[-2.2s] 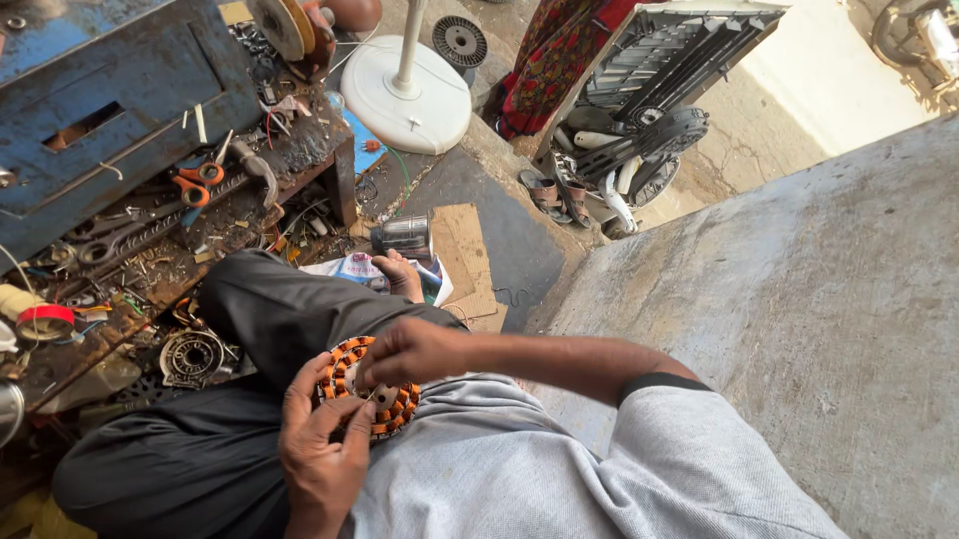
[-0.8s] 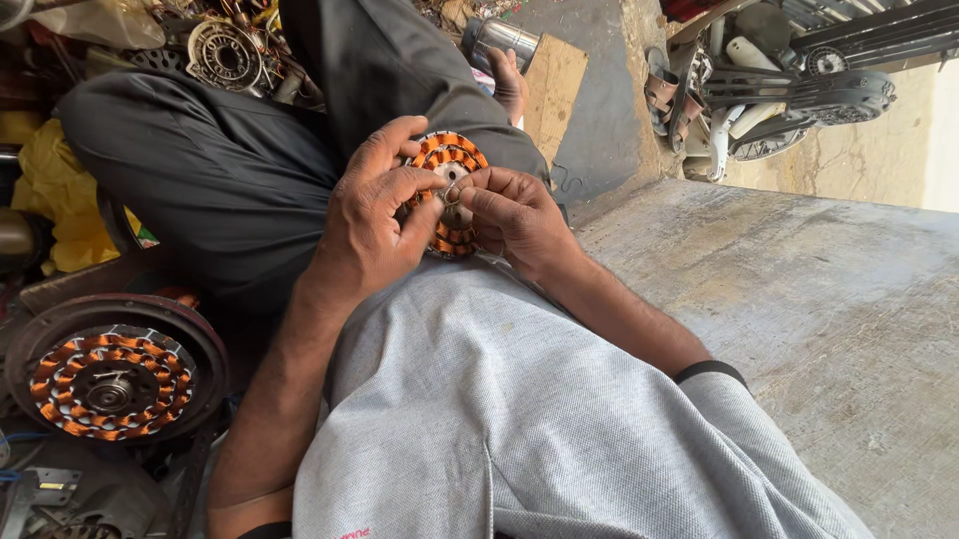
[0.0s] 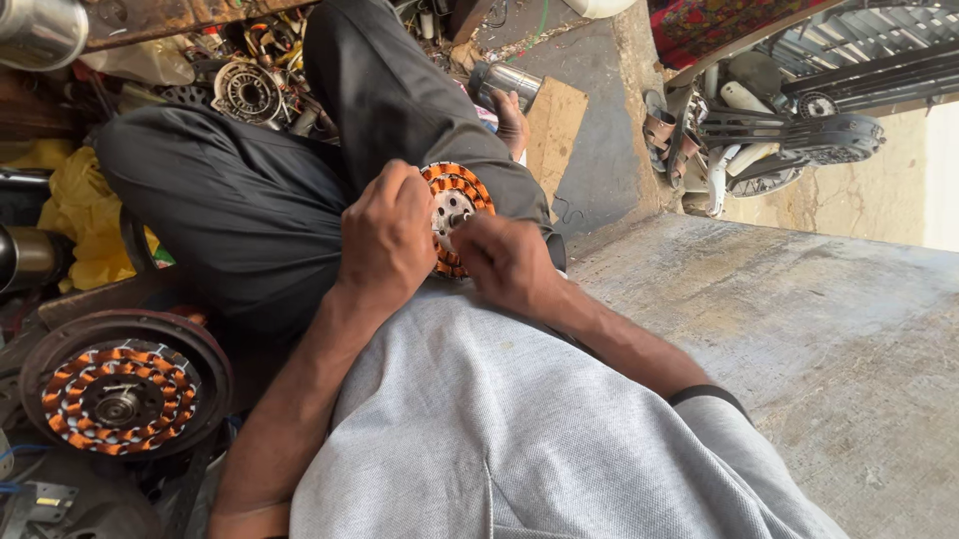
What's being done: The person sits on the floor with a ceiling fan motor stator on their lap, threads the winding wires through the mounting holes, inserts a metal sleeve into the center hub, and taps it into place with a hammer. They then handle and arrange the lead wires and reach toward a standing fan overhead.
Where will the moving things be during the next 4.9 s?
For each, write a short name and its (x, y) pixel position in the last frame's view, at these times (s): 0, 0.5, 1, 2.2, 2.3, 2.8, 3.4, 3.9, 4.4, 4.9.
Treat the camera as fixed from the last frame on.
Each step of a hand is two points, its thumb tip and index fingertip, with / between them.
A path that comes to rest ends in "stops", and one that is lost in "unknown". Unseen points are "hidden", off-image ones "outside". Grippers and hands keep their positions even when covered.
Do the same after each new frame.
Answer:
copper-wound fan stator with lead wires: (451, 219) (452, 225) (455, 223) (454, 222) (455, 222) (451, 225) (452, 223) (457, 214) (455, 190) (452, 192)
left hand: (434, 200)/(421, 202) (445, 191)/(428, 189) (447, 189)/(431, 189) (439, 226)/(451, 215) (451, 231)/(447, 232) (447, 234)/(443, 231) (455, 233)/(449, 227) (454, 222)/(447, 213) (465, 237)/(466, 231) (489, 211)/(486, 210)
right hand: (464, 247)/(461, 239) (466, 245)/(475, 233) (467, 257)/(458, 245) (475, 240)/(468, 241) (473, 239)/(472, 238) (470, 242)/(470, 234) (470, 232)/(470, 235) (477, 225)/(476, 232) (485, 229)/(498, 221) (512, 205)/(506, 196)

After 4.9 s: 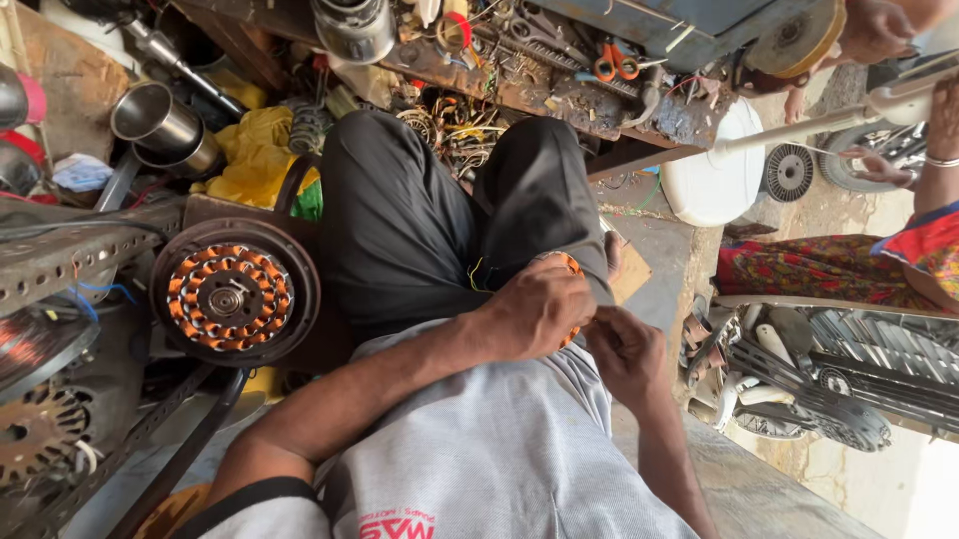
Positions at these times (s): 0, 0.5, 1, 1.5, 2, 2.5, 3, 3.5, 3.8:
copper-wound fan stator with lead wires: (560, 292) (556, 300) (544, 292) (575, 321) (572, 314) (565, 321) (573, 321) (576, 323) (565, 322)
left hand: (582, 321)/(580, 319) (554, 298)/(551, 294) (552, 311)/(547, 303) (577, 325)/(581, 303) (530, 308)/(545, 277) (546, 315)/(558, 279) (552, 317)/(560, 285) (556, 323)/(563, 284) (531, 190)/(531, 171)
right hand: (591, 327)/(589, 317) (575, 344)/(600, 294) (506, 339)/(571, 251) (529, 372)/(593, 270) (544, 356)/(609, 273) (559, 338)/(561, 316) (563, 335)/(575, 308) (586, 328)/(596, 322) (585, 331)/(590, 328)

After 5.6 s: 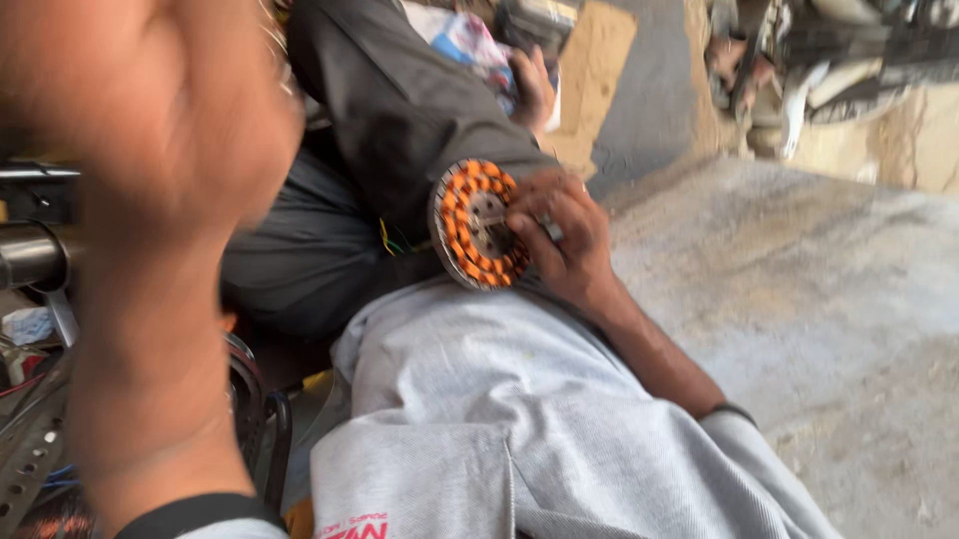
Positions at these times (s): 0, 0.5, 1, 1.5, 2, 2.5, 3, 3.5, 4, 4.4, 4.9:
copper-wound fan stator with lead wires: (479, 223) (469, 226) (458, 224) (470, 226) (465, 220) (473, 215) (471, 217) (478, 219) (480, 211) (482, 210) (480, 218)
claw hammer with steel rod handle: hidden (406, 280) (438, 279) (401, 275) (418, 283) (420, 282) (424, 288) (405, 285) (410, 296) (337, 283) (421, 275)
small metal split pin: (491, 220) (493, 218) (492, 220) (491, 221) hidden hidden hidden hidden hidden (503, 207) (519, 209)
right hand: (515, 217)/(518, 214) (509, 216)/(509, 217) (508, 207)/(506, 211) (511, 215)/(512, 220) (512, 210)/(511, 216) (521, 208)/(514, 207) (521, 206)/(517, 211) (523, 203)/(522, 207) (528, 202)/(525, 207) (535, 195)/(537, 202) (545, 198)/(548, 203)

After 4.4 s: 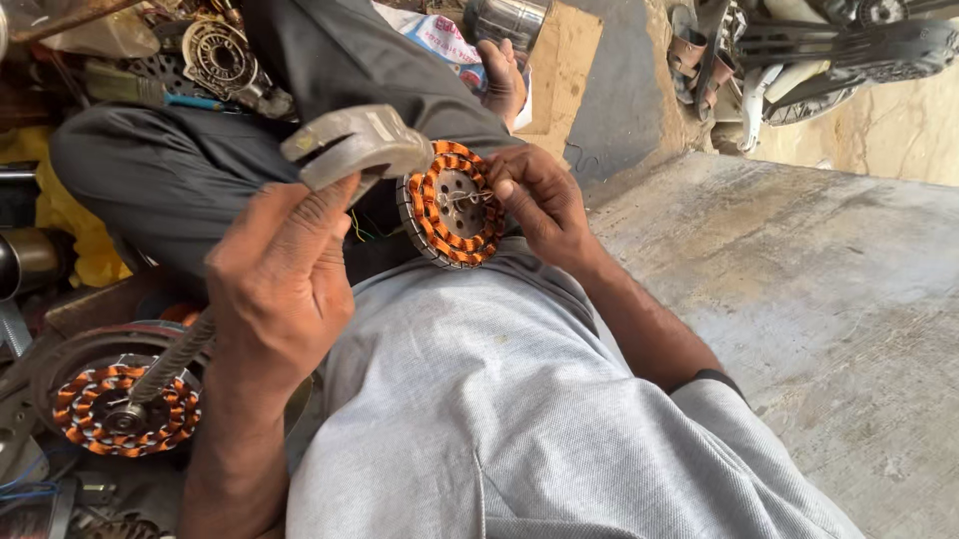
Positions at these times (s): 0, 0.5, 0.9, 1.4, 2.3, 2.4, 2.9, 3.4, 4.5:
copper-wound fan stator with lead wires: (453, 204) (451, 213) (448, 214) (451, 218) (449, 216) (448, 213) (453, 212) (451, 205) (513, 157)
claw hammer with steel rod handle: (277, 240) (346, 248) (354, 257) (349, 254) (351, 263) (349, 267) (356, 259) (141, 116) hidden
small metal split pin: (472, 196) (488, 198) (496, 202) hidden hidden hidden hidden hidden hidden
left hand: (341, 231)/(353, 190) (385, 244)/(411, 200) (402, 246)/(432, 193) (408, 237)/(446, 181) (409, 249)/(444, 196) (413, 247)/(445, 199) (416, 243)/(450, 196) (208, 62)/(200, 10) outside
right hand: (503, 183)/(505, 191) (514, 186)/(517, 192) (512, 186)/(516, 192) (511, 187)/(518, 191) (516, 188)/(521, 192) (516, 185)/(520, 188) (523, 179)/(525, 182) (541, 113)/(566, 89) (562, 148)/(493, 61)

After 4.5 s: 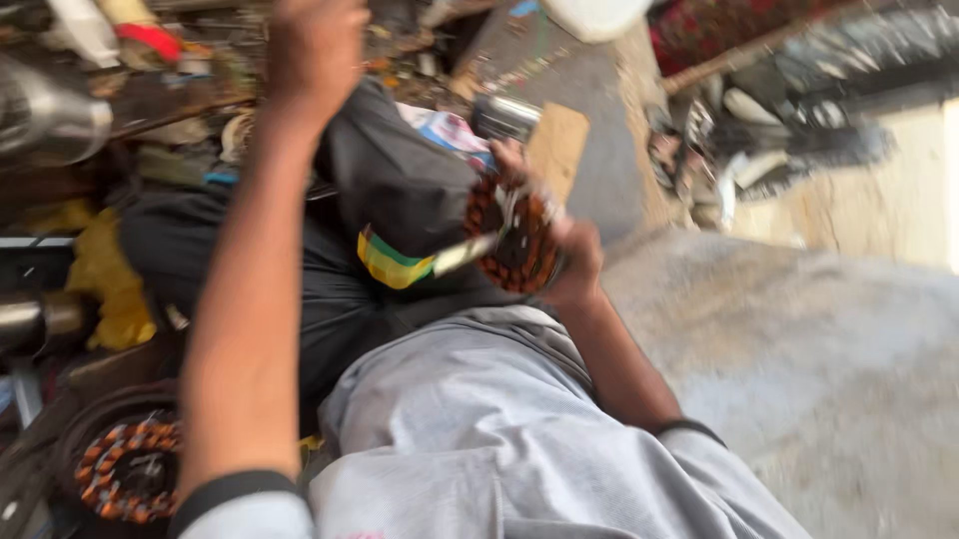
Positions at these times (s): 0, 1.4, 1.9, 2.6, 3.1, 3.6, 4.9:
copper-wound fan stator with lead wires: (515, 235) (462, 262) (451, 258) (345, 246) (377, 242) (366, 247) (383, 273)
small metal split pin: hidden hidden hidden (320, 271) (348, 289) (365, 281) (358, 317)
left hand: (351, 11)/outside (473, 314)/(474, 299) (161, 212)/(190, 162) (280, 234)/(368, 196) (301, 227)/(388, 181) (316, 251)/(354, 176) (316, 266)/(423, 219)
right hand: (560, 232)/(501, 162) (529, 185)/(446, 177) (513, 212)/(417, 214) (527, 227)/(527, 182) (485, 259)/(494, 224) (353, 356)/(343, 321) (505, 222)/(511, 190)

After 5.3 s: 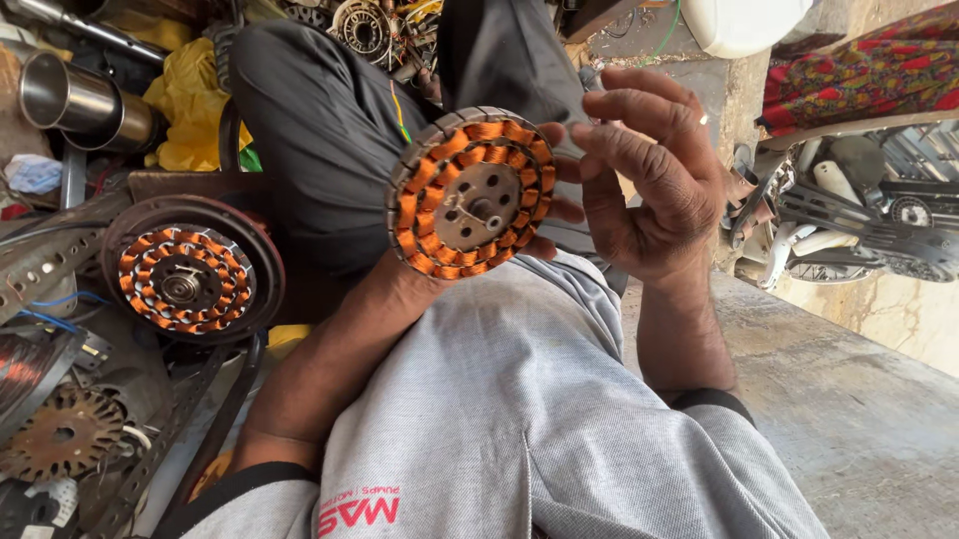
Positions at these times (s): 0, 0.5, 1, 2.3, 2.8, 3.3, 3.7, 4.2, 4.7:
copper-wound fan stator with lead wires: (472, 195) (455, 191) (439, 182) (547, 179) (517, 161) outside (519, 166) (506, 168) (507, 164)
small metal split pin: (462, 211) (442, 204) (434, 201) hidden hidden hidden hidden hidden hidden
left hand: (448, 156)/(548, 141) (425, 129)/(537, 123) (402, 129)/(506, 103) (587, 190)/(581, 103) (534, 160)/(525, 129) outside (549, 193)/(536, 144) (485, 214)/(481, 198) (502, 199)/(492, 189)
right hand: (584, 150)/(581, 130) (596, 145)/(619, 101) (535, 193)/(561, 137) (617, 120)/(567, 90) (608, 116)/(518, 94) (594, 103)/(499, 83) (595, 102)/(516, 97) (576, 111)/(493, 88) (571, 114)/(491, 92)

